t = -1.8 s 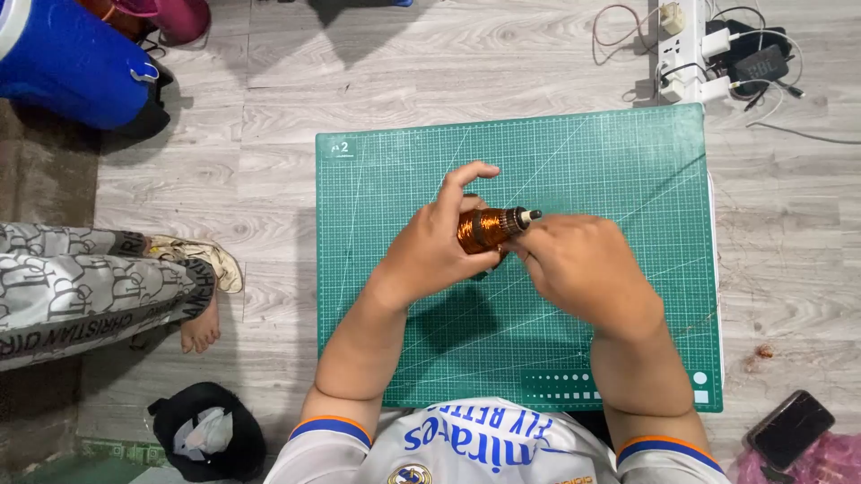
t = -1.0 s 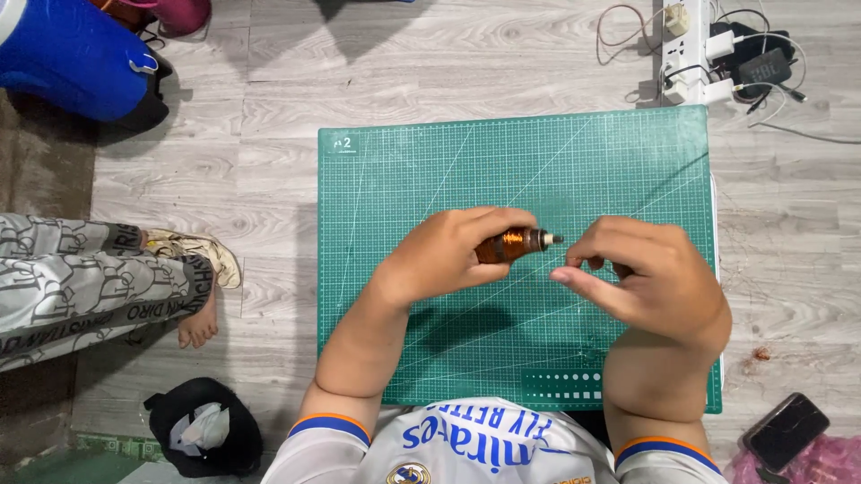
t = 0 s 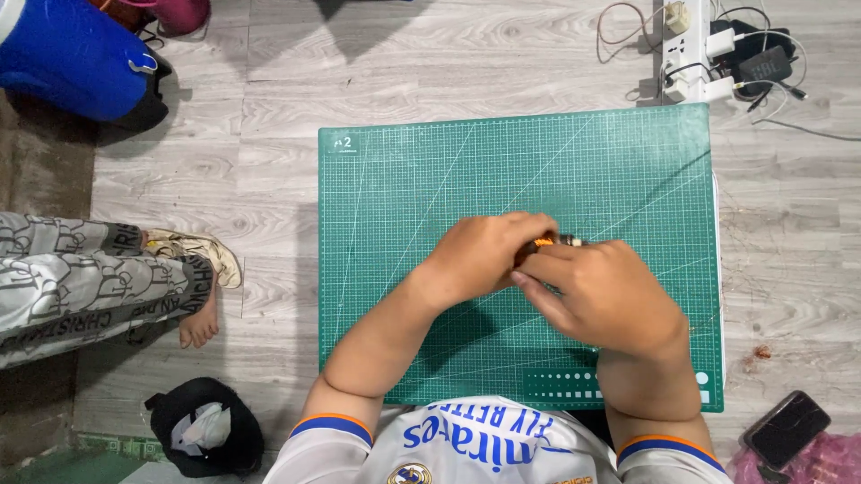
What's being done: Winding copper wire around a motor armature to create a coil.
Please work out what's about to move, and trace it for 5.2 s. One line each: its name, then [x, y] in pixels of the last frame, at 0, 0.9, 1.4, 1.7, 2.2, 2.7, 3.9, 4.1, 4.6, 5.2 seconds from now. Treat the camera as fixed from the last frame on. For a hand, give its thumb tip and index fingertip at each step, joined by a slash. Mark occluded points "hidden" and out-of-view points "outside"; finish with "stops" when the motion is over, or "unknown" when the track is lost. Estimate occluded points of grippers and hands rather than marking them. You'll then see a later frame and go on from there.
copper-wound motor armature: [535, 246] [478, 289] [471, 292] [447, 278] [399, 238] [314, 220] [361, 234] [356, 233] [377, 261] [365, 251]
thin copper wire strand: [547, 265] [556, 291] [562, 293] [555, 298] [485, 221] [436, 196] [431, 200] [432, 206] [469, 215] [465, 256]
left hand: [530, 269]/[551, 235] [493, 321]/[528, 299] [483, 325]/[520, 301] [455, 306]/[495, 283] [380, 244]/[422, 226] [266, 219]/[311, 199] [324, 242]/[369, 214] [318, 242]/[366, 215] [366, 285]/[412, 258] [353, 266]/[395, 242]
right hand: [528, 281]/[533, 285] [596, 295]/[579, 292] [627, 300]/[591, 265] [613, 309]/[614, 301] [621, 255]/[605, 257] [730, 203]/[742, 201] [515, 255]/[496, 257] [561, 276]/[523, 261] [570, 261]/[565, 246] [597, 312]/[590, 310]

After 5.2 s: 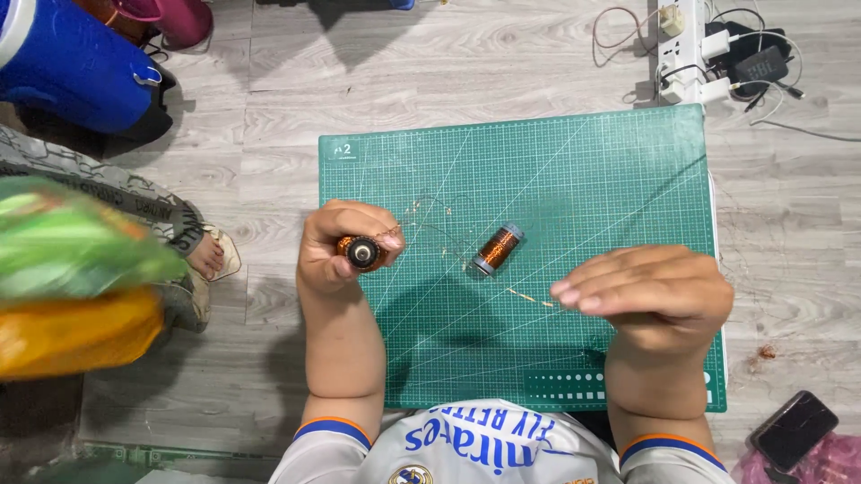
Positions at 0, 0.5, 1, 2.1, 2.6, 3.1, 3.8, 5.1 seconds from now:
copper-wound motor armature: [361, 251] [341, 253] [342, 243] [506, 283] [509, 275] [438, 257] [419, 262] [398, 274]
thin copper wire strand: [457, 255] [409, 210] [410, 195] [579, 230] [568, 209] [484, 184] [469, 174] [457, 192]
left hand: [348, 266]/[390, 243] [321, 273]/[367, 255] [324, 250]/[379, 244] [504, 284]/[546, 281] [514, 276]/[547, 269] [404, 226]/[451, 245] [383, 231]/[430, 252] [354, 243]/[399, 265]
right hand: [588, 307]/[581, 306] [528, 255]/[520, 245] [499, 252]/[479, 237] [566, 250]/[558, 145] [579, 241]/[552, 147] [585, 286]/[591, 178] [523, 285]/[526, 290] [517, 313]/[505, 301]

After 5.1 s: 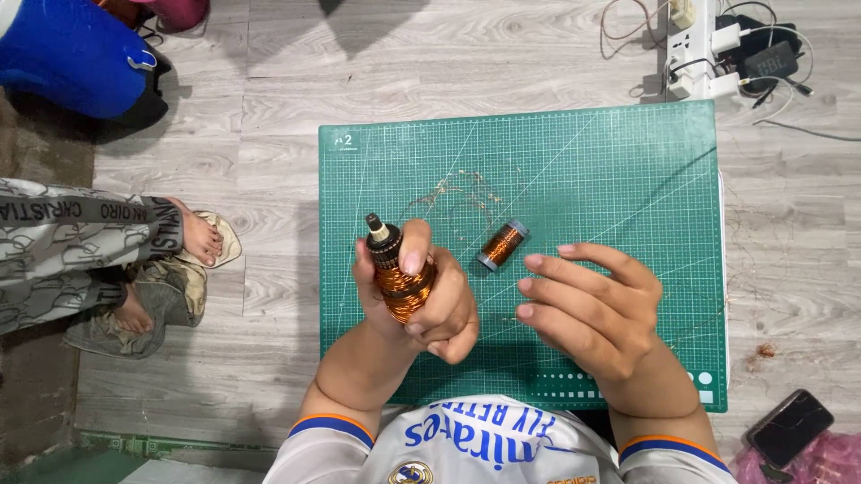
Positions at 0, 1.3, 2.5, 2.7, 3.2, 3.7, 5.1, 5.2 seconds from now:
copper-wound motor armature: [402, 280] [398, 290] [396, 287] [407, 304] [431, 324] [451, 314] [428, 272] [434, 275]
thin copper wire strand: [465, 195] [465, 224] [502, 261] [481, 235] [522, 289] [533, 335] [549, 249] [548, 248]
left hand: [356, 247]/[404, 270] [351, 285]/[415, 278] [385, 296]/[434, 288] [400, 334]/[455, 316] [442, 364]/[482, 340] [475, 342]/[497, 305] [460, 304]/[472, 247] [471, 305]/[482, 251]
right hand: [526, 323]/[513, 309] [557, 271]/[556, 275] [624, 287]/[614, 296] [589, 294]/[577, 298] [563, 327]/[539, 321] [559, 346]/[547, 324] [563, 276]/[605, 285] [560, 279]/[584, 314]

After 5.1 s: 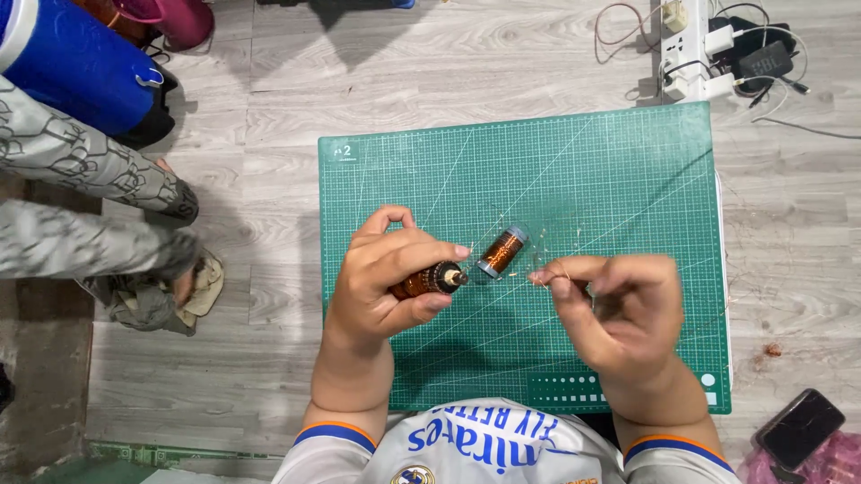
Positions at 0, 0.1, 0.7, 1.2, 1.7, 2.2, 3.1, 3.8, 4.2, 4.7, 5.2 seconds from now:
copper-wound motor armature: [422, 281] [429, 283] [456, 278] [444, 286] [453, 295] [449, 305] [471, 282] [458, 271] [455, 272] [455, 281] [438, 268]
thin copper wire strand: [541, 255] [539, 255] [555, 288] [528, 253] [563, 260] [525, 337] [544, 273] [533, 283] [529, 282] [541, 276] [528, 256]
left hand: [454, 311]/[466, 256] [464, 312]/[475, 259] [490, 292]/[487, 245] [482, 306]/[485, 249] [485, 320]/[498, 266] [467, 332]/[499, 292] [513, 338]/[521, 268] [505, 299]/[492, 273] [505, 281]/[501, 258] [500, 289]/[494, 282] [486, 283]/[479, 280]
right hand: [557, 282]/[596, 290] [553, 285]/[577, 320] [511, 336]/[534, 355] [491, 302]/[503, 307] [508, 309]/[538, 336] [532, 304]/[523, 316] [539, 280]/[522, 307] [527, 302]/[519, 320] [566, 312]/[614, 339] [655, 224]/[671, 213] [535, 270]/[539, 293]

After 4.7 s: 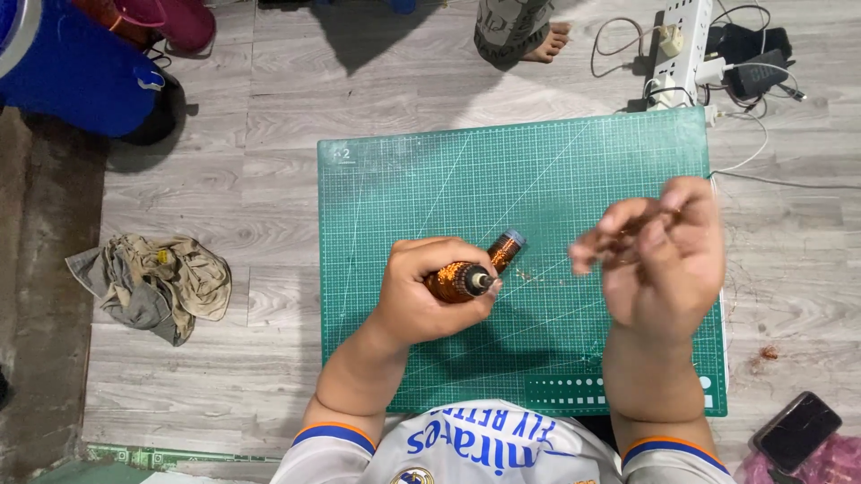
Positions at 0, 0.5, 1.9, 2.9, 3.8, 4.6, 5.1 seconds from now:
copper-wound motor armature: [453, 281] [437, 268] [458, 274] [365, 250] [346, 247] [465, 262] [465, 254]
thin copper wire strand: [538, 277] [526, 257] [517, 236] [513, 272] [494, 313] [526, 287] hidden
left hand: [498, 289]/[492, 282] [484, 283]/[477, 280] [503, 294]/[500, 282] [387, 249]/[390, 252] [352, 241]/[356, 242] [503, 279]/[502, 257] [481, 262]/[506, 259]
right hand: [650, 225]/[666, 215] [532, 271]/[536, 293] [508, 304]/[511, 276] [560, 295]/[577, 307] [564, 318]/[554, 269] [541, 288]/[543, 290] [537, 258]/[516, 232]

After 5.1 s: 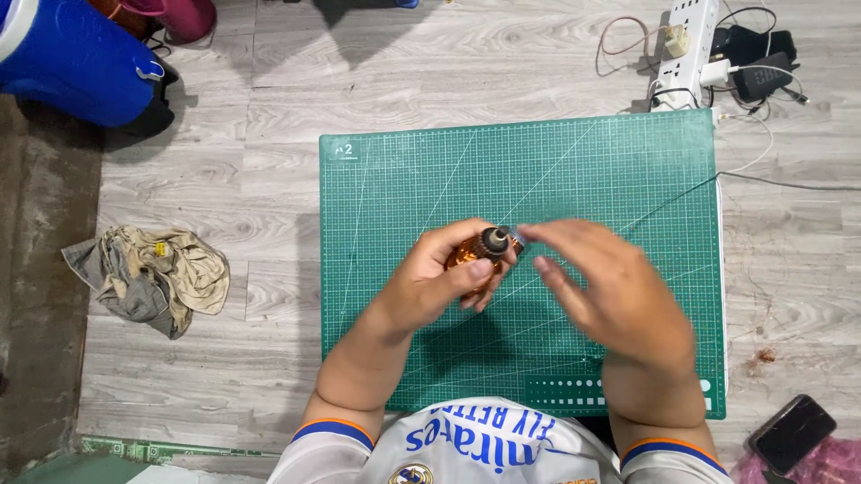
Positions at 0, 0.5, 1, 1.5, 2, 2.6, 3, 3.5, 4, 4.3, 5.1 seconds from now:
copper-wound motor armature: [474, 255] [477, 251] [498, 259] [513, 285] [488, 239] [502, 286] [496, 286] [447, 248] [390, 252] [352, 239] [457, 265]
thin copper wire strand: hidden hidden hidden hidden [518, 244] [513, 255] [510, 264] [504, 276] [489, 275] [548, 263] [509, 251]
left hand: [489, 264]/[515, 261] [496, 267]/[521, 236] [509, 277]/[518, 241] [531, 311]/[539, 225] [515, 264]/[517, 210] [505, 310]/[528, 255] [520, 315]/[542, 246] [494, 274]/[481, 254] [443, 258]/[416, 252] [405, 232]/[376, 230] [504, 262]/[490, 257]
right hand: [545, 261]/[524, 234] [527, 254]/[522, 256] [523, 285]/[527, 289] [528, 260]/[522, 262] [519, 261]/[517, 264] [523, 261]/[525, 269] [521, 257]/[527, 268] [559, 277]/[521, 271] [574, 322]/[557, 300] [624, 278]/[614, 277] [519, 256]/[509, 251]

